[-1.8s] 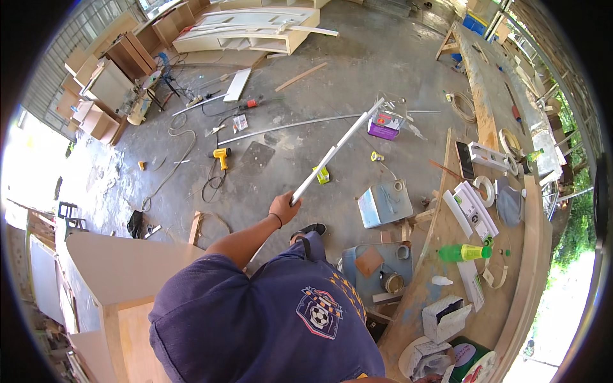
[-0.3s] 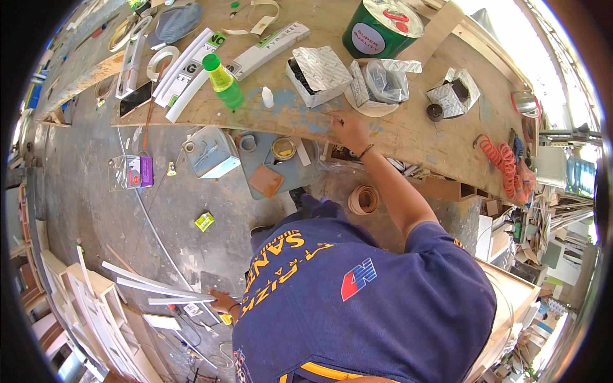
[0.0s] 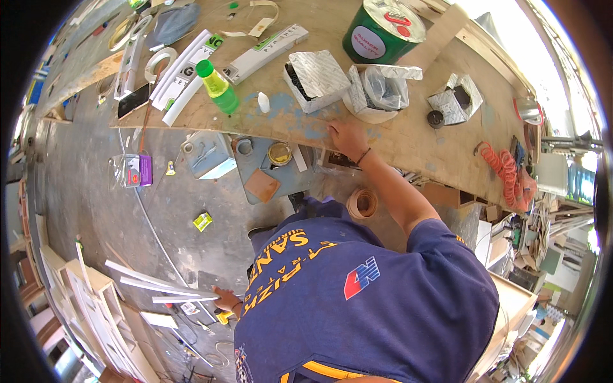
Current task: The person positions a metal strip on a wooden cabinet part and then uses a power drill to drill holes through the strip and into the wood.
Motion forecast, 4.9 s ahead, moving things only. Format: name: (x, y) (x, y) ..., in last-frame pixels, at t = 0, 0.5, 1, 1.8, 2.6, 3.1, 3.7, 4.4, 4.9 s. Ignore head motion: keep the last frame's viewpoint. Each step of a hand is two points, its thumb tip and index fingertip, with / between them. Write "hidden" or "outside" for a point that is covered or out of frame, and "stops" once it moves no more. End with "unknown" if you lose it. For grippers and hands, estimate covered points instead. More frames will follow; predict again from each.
bundle of short metal strips: (199, 296) (208, 304) (234, 341) (216, 348) (198, 381) outside outside outside outside
handful of small dark screws: hidden hidden hidden (127, 310) hidden hidden (134, 367) (131, 379) outside
left hand: (211, 284)/(221, 287) (212, 300)/(218, 303) (232, 336)/(241, 336) (210, 345)/(219, 341) (192, 378)/(195, 375) (172, 381)/(175, 379) outside outside outside
right hand: (331, 129)/(330, 126) (264, 145)/(264, 148) (169, 241)/(172, 247) (127, 314)/(129, 317) (128, 334)/(130, 336) (121, 338)/(121, 339) (134, 368)/(135, 369) (131, 380)/(132, 380) (126, 371)/(127, 370)

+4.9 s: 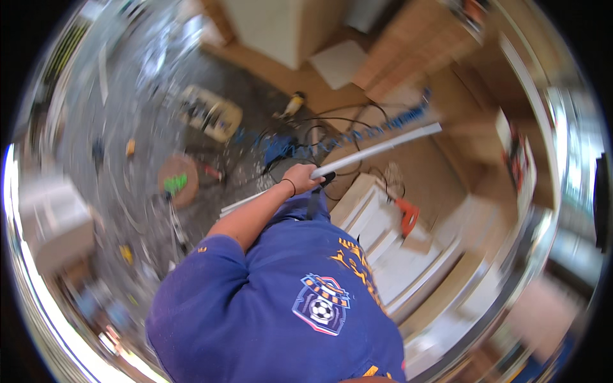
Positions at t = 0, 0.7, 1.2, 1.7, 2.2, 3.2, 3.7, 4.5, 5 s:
bundle of short metal strips: (321, 171) (233, 254) (215, 281) (198, 303) (196, 279) (145, 247) (129, 246) (118, 293) (124, 279)
long metal strip: (153, 309) (153, 309) (153, 309) (153, 309) (153, 309) (148, 301) (155, 302) (138, 322) (162, 309)
handful of small dark screws: (339, 261) (369, 201) hidden hidden hidden hidden hidden hidden hidden
left hand: (323, 179)/(315, 176) (239, 256)/(238, 258) (217, 283)/(222, 283) (196, 298)/(204, 299) (189, 273)/(197, 272) (145, 243)/(147, 237) (137, 238)/(137, 233) (115, 293)/(119, 291) (120, 278)/(123, 274)
right hand: (364, 280)/(360, 276) (367, 193)/(364, 186) (246, 200)/(243, 197) (132, 228)/(135, 231) (115, 238)/(118, 236) (139, 251)/(137, 247) (145, 256)/(144, 254) (124, 285)/(123, 281) (149, 308)/(147, 304)

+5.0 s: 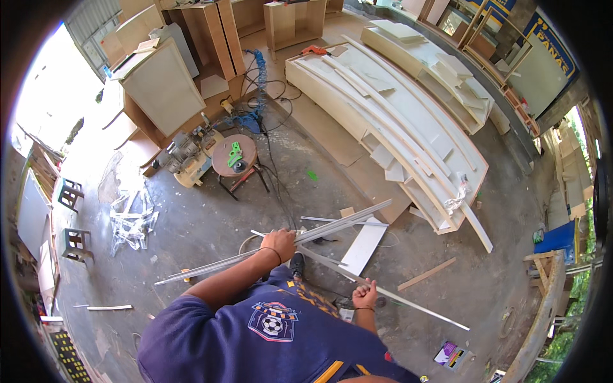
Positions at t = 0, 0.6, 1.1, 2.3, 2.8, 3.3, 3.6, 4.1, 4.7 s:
bundle of short metal strips: (299, 238) (279, 194) (267, 121) (256, 38) (261, 13) (245, 7) (238, 8) (232, 15) (223, 7)
long metal strip: (388, 294) (401, 251) (382, 126) (323, 25) (329, 13) (330, 5) outside outside outside
left hand: (294, 246)/(292, 241) (280, 201)/(272, 202) (272, 124)/(269, 128) (260, 36)/(259, 40) (264, 12)/(261, 15) (249, 6)/(247, 9) (241, 6)/(240, 10) (237, 13)/(234, 18) (226, 6)/(225, 9)
right hand: (375, 279)/(368, 280) (387, 227)/(381, 237) (361, 99)/(361, 107) (308, 14)/(309, 16) outside/(314, 2) outside outside outside outside

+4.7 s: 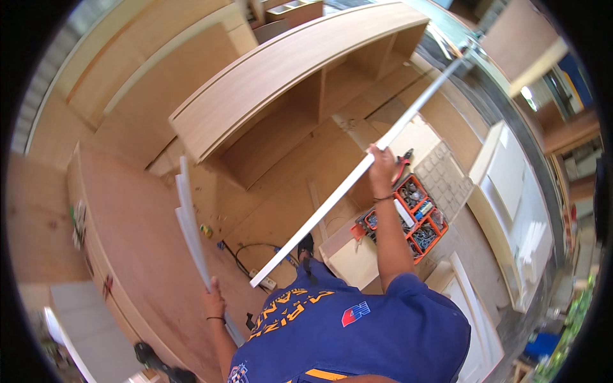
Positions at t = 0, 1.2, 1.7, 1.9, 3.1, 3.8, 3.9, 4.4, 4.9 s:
bundle of short metal strips: (206, 278) (140, 179) (142, 182) (144, 177) (177, 209) (188, 159) (201, 137) (269, 93) (256, 112)
long metal strip: (380, 146) (293, 80) (276, 76) (272, 86) (275, 82) (286, 73) stops
left hand: (214, 278)/(218, 288) (143, 168)/(146, 176) (145, 168)/(149, 178) (148, 159)/(152, 171) (174, 182)/(181, 193) (191, 142)/(189, 154) (204, 124)/(198, 135) (267, 97)/(262, 95) (241, 101)/(233, 96)
right hand: (371, 146)/(370, 149) (267, 66)/(270, 73) (253, 62)/(256, 69) (251, 71)/(255, 78) (245, 72)/(256, 78) (239, 79)/(241, 86) (244, 88)/(246, 93) (306, 106)/(308, 113) (305, 105)/(305, 107)

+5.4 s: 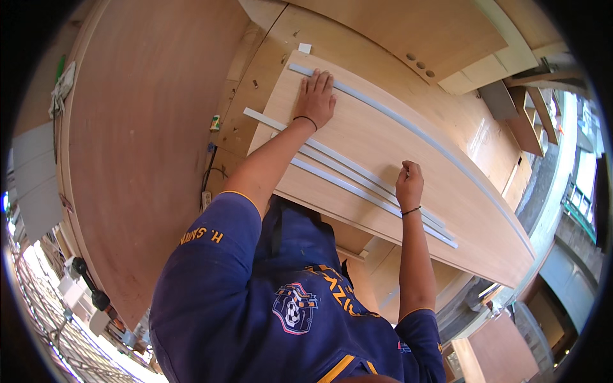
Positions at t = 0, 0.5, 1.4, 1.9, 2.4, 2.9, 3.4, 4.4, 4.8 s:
long metal strip: (436, 146) (434, 142) (444, 149) (441, 149) (439, 146) (432, 145) (437, 151) (458, 152) (480, 169)
handful of small dark screws: (377, 225) (394, 173) stops
left hand: (335, 96)/(330, 76) (336, 95)/(333, 77) (339, 97)/(338, 78) (339, 97)/(336, 77) (339, 95)/(330, 74) (336, 97)/(327, 76) (328, 96)/(308, 74) (319, 78)/(306, 62) (368, 89)/(354, 70)
right hand: (405, 170)/(403, 166) (390, 130)/(391, 121) (395, 115)/(391, 106) (388, 116)/(384, 106) (389, 114)/(385, 105) (382, 113)/(379, 108) (360, 126)/(372, 111) (359, 269)/(366, 266) (369, 297)/(372, 295)

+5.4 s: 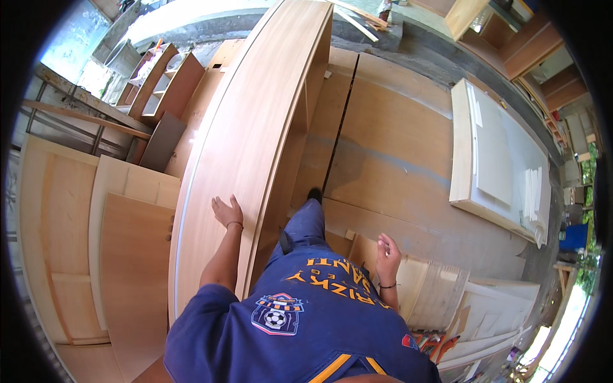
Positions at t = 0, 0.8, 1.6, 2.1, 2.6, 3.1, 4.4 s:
long metal strip: (199, 153) (222, 112) (251, 40) (246, 39) (244, 49) (244, 55) (248, 35)
left hand: (231, 196)/(215, 197) (237, 103)/(221, 110) (256, 68)/(241, 73) (260, 66)/(245, 72) (263, 62)/(249, 67) (262, 64)/(248, 71) (257, 68)/(245, 74)
right hand: (380, 241)/(382, 235) (381, 86)/(381, 86) (286, 7)/(287, 6) (284, 12)/(288, 10) (284, 10)/(287, 6) (286, 14)/(289, 8) (284, 13)/(286, 11)

